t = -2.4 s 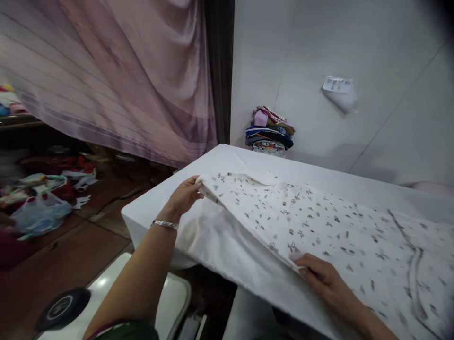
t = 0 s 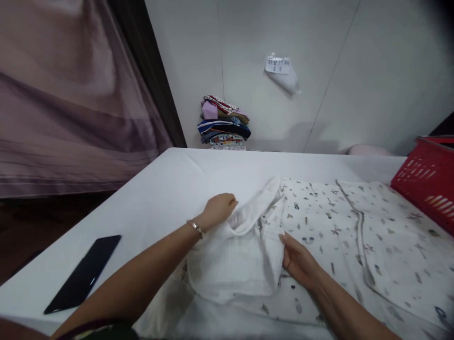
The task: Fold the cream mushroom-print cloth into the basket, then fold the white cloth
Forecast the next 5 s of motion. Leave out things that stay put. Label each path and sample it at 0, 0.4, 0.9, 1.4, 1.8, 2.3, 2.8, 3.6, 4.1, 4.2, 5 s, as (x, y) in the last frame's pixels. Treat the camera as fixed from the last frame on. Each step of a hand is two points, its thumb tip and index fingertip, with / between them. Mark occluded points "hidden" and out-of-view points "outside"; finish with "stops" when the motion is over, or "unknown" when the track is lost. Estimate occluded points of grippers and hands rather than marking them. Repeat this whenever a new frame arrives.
white cloth with small printed pattern: (312, 241) (316, 244) (314, 242) (313, 235) (315, 235) (317, 236) (312, 235) (301, 229) (295, 227) (295, 228) (246, 245)
left hand: (239, 208)/(237, 211) (249, 222)/(245, 223) (243, 197)/(243, 199) (270, 195)/(266, 193) (261, 196)/(264, 195) (259, 180)/(257, 173) (235, 203)/(230, 202) (204, 171)/(205, 165) (186, 210)/(180, 202) (175, 219)/(175, 207) (161, 266)/(159, 264)
right hand: (281, 237)/(273, 228) (280, 238)/(272, 228) (279, 239)/(271, 228) (277, 239)/(268, 230) (279, 239)/(269, 230) (278, 239)/(268, 230) (277, 240)/(269, 230) (277, 239)/(270, 232) (275, 243)/(268, 238) (273, 246)/(270, 244) (218, 155)/(218, 155)

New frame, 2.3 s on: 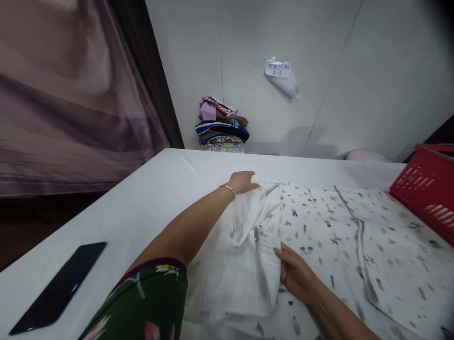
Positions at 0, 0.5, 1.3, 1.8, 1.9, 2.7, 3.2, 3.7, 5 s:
white cloth with small printed pattern: (316, 246) (311, 245) (299, 239) (293, 237) (293, 237) (241, 257) (224, 243) (224, 238) (226, 233)
left hand: (256, 185)/(254, 177) (230, 208)/(225, 207) (198, 175)/(199, 168) (178, 215)/(172, 207) (166, 226)/(166, 212) (146, 282)/(144, 278) (123, 260)/(129, 255) (121, 262)/(130, 260) (127, 262)/(127, 256)
right hand: (276, 250)/(265, 239) (275, 251)/(265, 239) (274, 250)/(266, 241) (272, 253)/(265, 248) (270, 257)/(267, 255) (214, 158)/(214, 158) (202, 172)/(203, 174) (202, 178)/(201, 174) (208, 177)/(208, 176)

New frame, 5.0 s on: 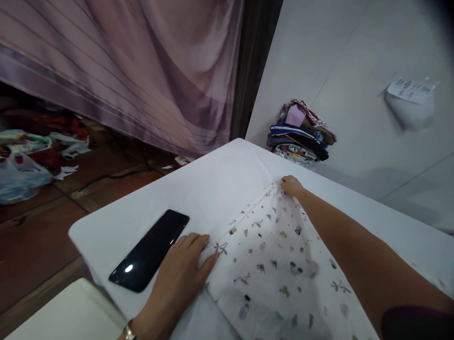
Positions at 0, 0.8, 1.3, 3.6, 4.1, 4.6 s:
white cloth with small printed pattern: (319, 279) (317, 280) (312, 275) (337, 325) (378, 325) (351, 307)
left hand: (215, 253)/(211, 242) (213, 251)/(205, 261) (205, 247)/(198, 260) unknown
right hand: (284, 185)/(281, 183) (284, 185)/(280, 181) (282, 173)/(278, 168) (273, 195)/(268, 183) (380, 240)/(371, 236) (383, 240)/(374, 240)

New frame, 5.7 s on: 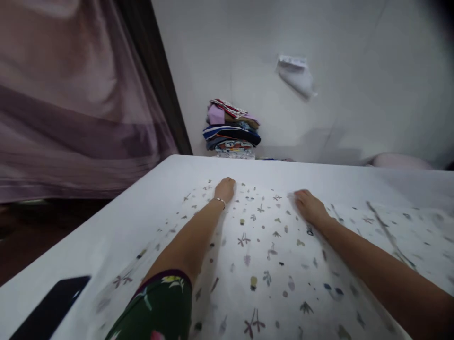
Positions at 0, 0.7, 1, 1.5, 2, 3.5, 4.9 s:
white cloth with small printed pattern: (298, 264) (290, 259) (285, 253) (282, 255) outside stops
left hand: (231, 186)/(235, 184) (203, 186)/(202, 183) (201, 182)/(202, 180) (215, 183)/(212, 176) (231, 203)/(227, 191) (184, 268)/(176, 245) (258, 260)/(247, 233)
right hand: (298, 198)/(294, 194) (298, 205)/(295, 200) (297, 205)/(295, 200) (297, 204)/(295, 199) (299, 204)/(299, 196) outside/(335, 302) (302, 258)/(300, 233)

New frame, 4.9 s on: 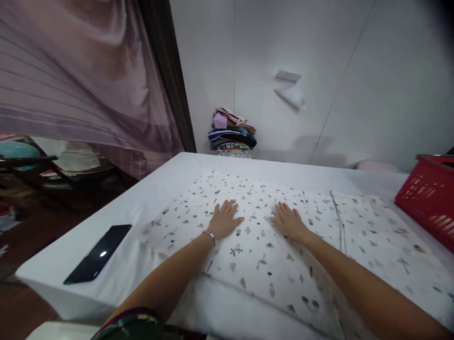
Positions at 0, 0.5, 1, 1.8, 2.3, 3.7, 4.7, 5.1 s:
white cloth with small printed pattern: (287, 246) (274, 226) (275, 223) (275, 218) (276, 218) (264, 219) (257, 218) (273, 231)
left hand: (243, 218)/(238, 206) (241, 218)/(238, 205) (239, 215)/(237, 211) (236, 213)/(235, 210) (236, 213)/(231, 204) (237, 213)/(232, 204) (228, 208)/(219, 200) (227, 207)/(219, 199)
right hand: (272, 218)/(275, 207) (263, 187)/(265, 185) unknown

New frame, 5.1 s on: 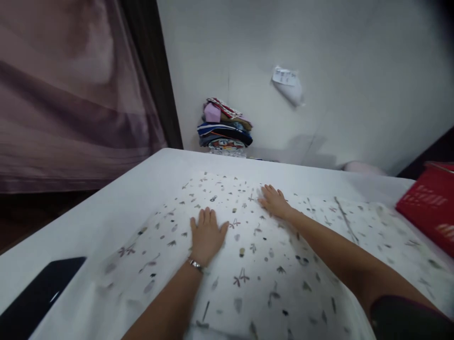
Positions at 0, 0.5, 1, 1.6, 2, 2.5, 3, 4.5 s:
white cloth with small printed pattern: (284, 250) (284, 250) (279, 254) (280, 252) (289, 260) stops
right hand: (258, 199)/(259, 189) (287, 198)/(288, 191) (318, 196)/(317, 196) (319, 196)/(320, 195) (324, 216)/(324, 205) (340, 257)/(335, 239) (350, 285)/(339, 259) outside

